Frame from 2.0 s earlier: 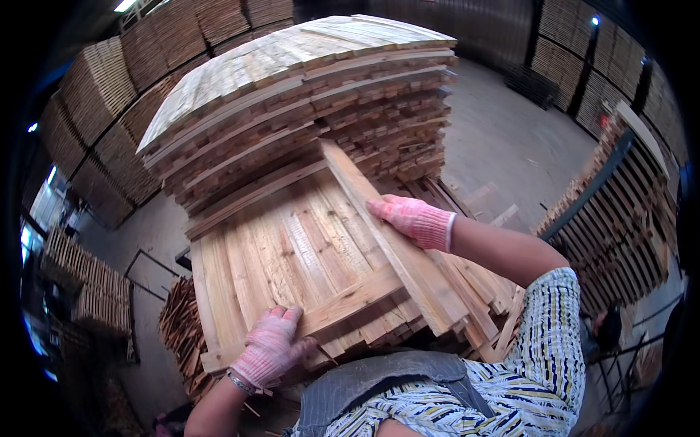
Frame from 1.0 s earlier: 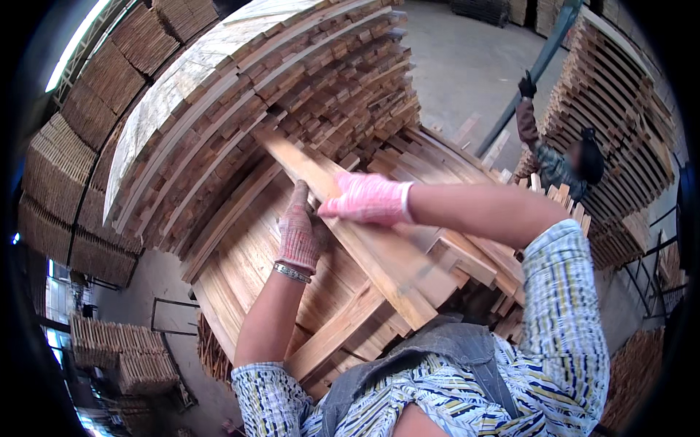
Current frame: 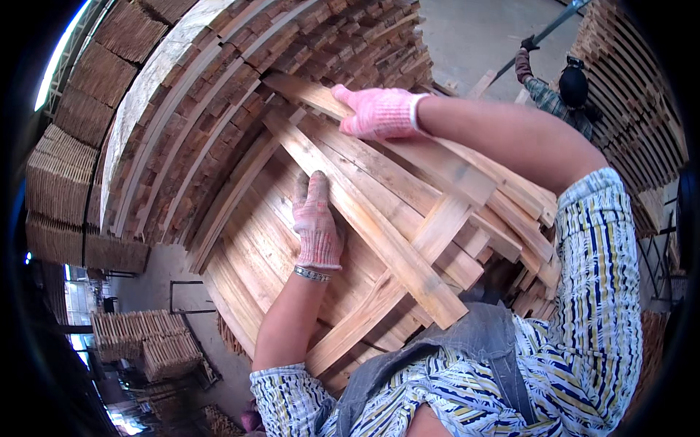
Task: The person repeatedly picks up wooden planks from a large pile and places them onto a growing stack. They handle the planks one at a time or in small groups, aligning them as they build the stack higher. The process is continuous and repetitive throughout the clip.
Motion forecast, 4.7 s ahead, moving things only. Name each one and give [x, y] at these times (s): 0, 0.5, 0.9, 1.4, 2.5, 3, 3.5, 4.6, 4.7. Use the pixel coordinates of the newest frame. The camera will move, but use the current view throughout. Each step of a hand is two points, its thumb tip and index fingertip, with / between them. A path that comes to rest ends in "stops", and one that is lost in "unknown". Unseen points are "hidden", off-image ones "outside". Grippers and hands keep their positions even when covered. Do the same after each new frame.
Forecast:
tan wooden plank: [388, 137] [332, 120] [327, 98] [305, 93] [291, 87] [304, 90] [302, 82] [288, 101] [288, 101]
pale yellowish wooden plank: [359, 215] [352, 209] [351, 213] [342, 228] [345, 207] [354, 178] [370, 193] [360, 233] [334, 255]
left hand: [316, 174]/[314, 166] [315, 177]/[312, 168] [312, 179]/[310, 169] [304, 183]/[314, 184] [317, 177]/[314, 167] [307, 137]/[314, 131] [335, 157]/[340, 149] [303, 209]/[309, 197] [283, 222]/[287, 208]
right hand: [342, 127]/[340, 90] [295, 101]/[294, 86] [346, 139]/[337, 98] [322, 113]/[318, 103] [300, 107]/[303, 99] [307, 103]/[315, 83] [308, 102]/[317, 103] [379, 192]/[372, 154] [354, 141]/[349, 106]

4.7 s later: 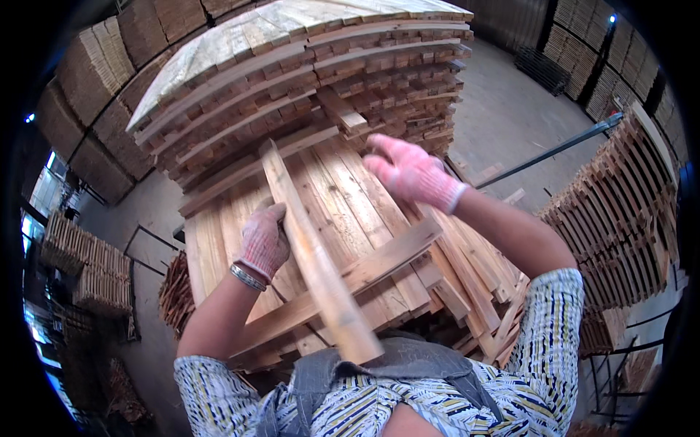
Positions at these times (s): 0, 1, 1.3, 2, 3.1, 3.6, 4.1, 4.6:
tan wooden plank: [341, 110] [353, 120] [378, 134] hidden hidden hidden hidden hidden
pale yellowish wooden plank: [310, 249] [282, 248] [324, 242] [410, 179] [381, 156] [376, 149] [393, 155] [374, 167]
left hand: [283, 203]/[289, 196] [266, 210]/[264, 198] [284, 194]/[285, 182] [355, 132]/[358, 140] [359, 144]/[371, 138] [344, 135]/[379, 138] [355, 130]/[370, 145] [358, 134]/[364, 146]
right hand: [366, 162]/[372, 139] [361, 159]/[371, 141] [328, 253]/[335, 203] [400, 162]/[393, 137] [377, 139]/[376, 125] [406, 213]/[402, 162] [395, 207]/[398, 178] [435, 268]/[460, 236]

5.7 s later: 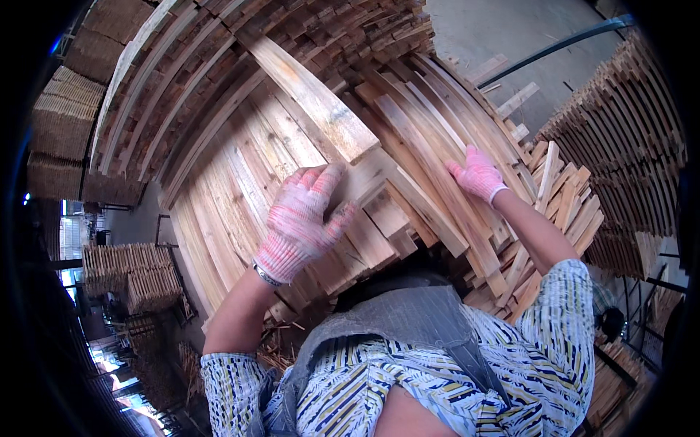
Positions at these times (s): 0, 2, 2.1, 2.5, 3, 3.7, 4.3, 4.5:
pale narrow wooden plank: hidden [97, 122] [104, 135] [166, 227] [210, 238] [240, 237] [193, 249] [194, 253]
light golden wooden plank: hidden [111, 104] [117, 119] [167, 216] [237, 228] [256, 232] [185, 262] [186, 263]
whitish wooden plank: hidden [116, 87] [119, 96] [174, 205] [256, 204] [268, 215] [496, 138] [442, 172]
left hand: [353, 210]/[339, 170] [120, 204]/[101, 148] [133, 209]/[107, 154] [125, 188]/[132, 177] [192, 198]/[195, 202] [226, 198]/[212, 194] [191, 232]/[176, 213] [189, 229]/[170, 214]
right hand: [448, 167]/[472, 149] [149, 206]/[130, 74] [165, 208]/[140, 93] [165, 270]/[157, 172] [233, 234]/[235, 163] [222, 225]/[239, 163] [471, 149]/[487, 123] [439, 187]/[456, 160]

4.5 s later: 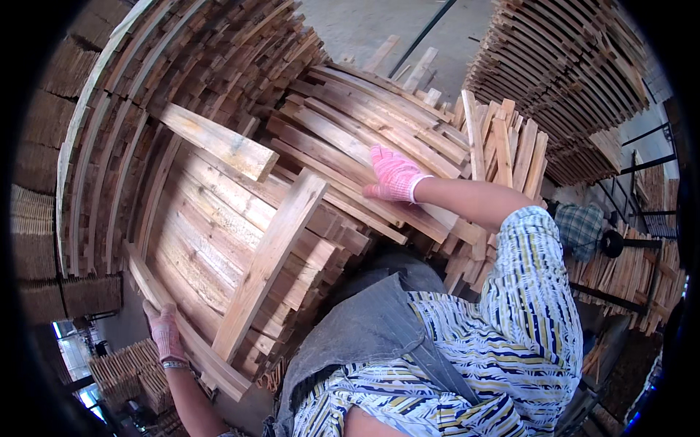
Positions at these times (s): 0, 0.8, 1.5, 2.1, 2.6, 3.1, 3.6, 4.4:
light golden wooden plank: [177, 338] [176, 338] [183, 342] [164, 325] [164, 327] [169, 325] [168, 329] hidden
pale knotted wooden plank: hidden [364, 189] [362, 188] [291, 119] [194, 249] [154, 264] [191, 344] [191, 344]
light tan wooden plank: hidden hidden [349, 203] [202, 183] [160, 305] [141, 344] [141, 344] [203, 356]
left hand: [168, 304]/[147, 297] [163, 299]/[148, 291] [169, 302]/[147, 294] [175, 307]/[183, 307] [173, 313]/[171, 308] [174, 310]/[169, 306] [174, 312]/[174, 309] [174, 318]/[177, 305]
right hand: [369, 179]/[376, 148] [360, 202]/[372, 166] [366, 208]/[367, 173] [356, 181]/[335, 118] [201, 247]/[193, 189] [162, 254]/[149, 200] [163, 303]/[153, 271] [160, 315]/[163, 284]

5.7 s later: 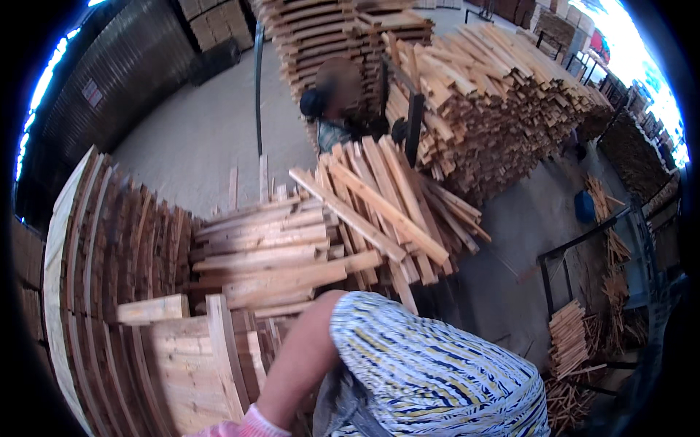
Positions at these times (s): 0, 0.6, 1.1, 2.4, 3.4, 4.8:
pair of orange and pale planks: [370, 214] [370, 214] [370, 214] [370, 212] [355, 216] outside
right hand: outside [325, 270]/[319, 245] [343, 183]/[354, 149] [370, 191]/[381, 167] [355, 224]/[360, 192] outside

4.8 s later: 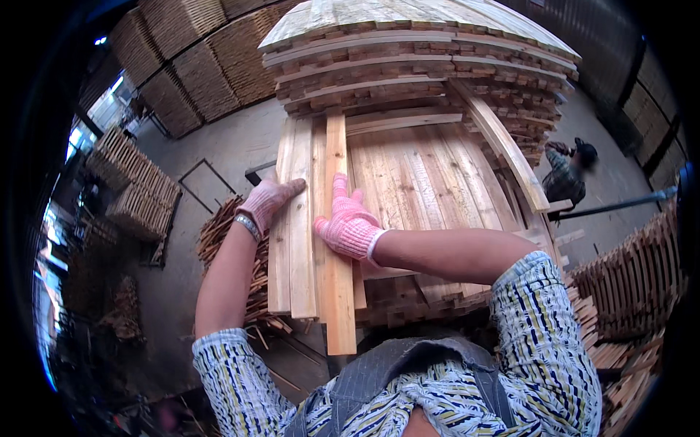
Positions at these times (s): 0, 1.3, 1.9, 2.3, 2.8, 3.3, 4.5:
pair of orange and pale planks: [340, 229] [339, 217] [343, 200] stops
left hand: [306, 180]/[288, 175] [287, 177]/[293, 182] [270, 169]/[253, 170] [273, 169]/[255, 169] [270, 165]/[249, 164] [323, 167]/[294, 162] [270, 175]/[248, 171]
right hand: [322, 218]/[347, 173] [339, 201]/[350, 163] [535, 263]/[554, 263] [531, 276]/[552, 261] [529, 271]/[540, 266] [519, 263]/[531, 256] [539, 272]/[533, 273]

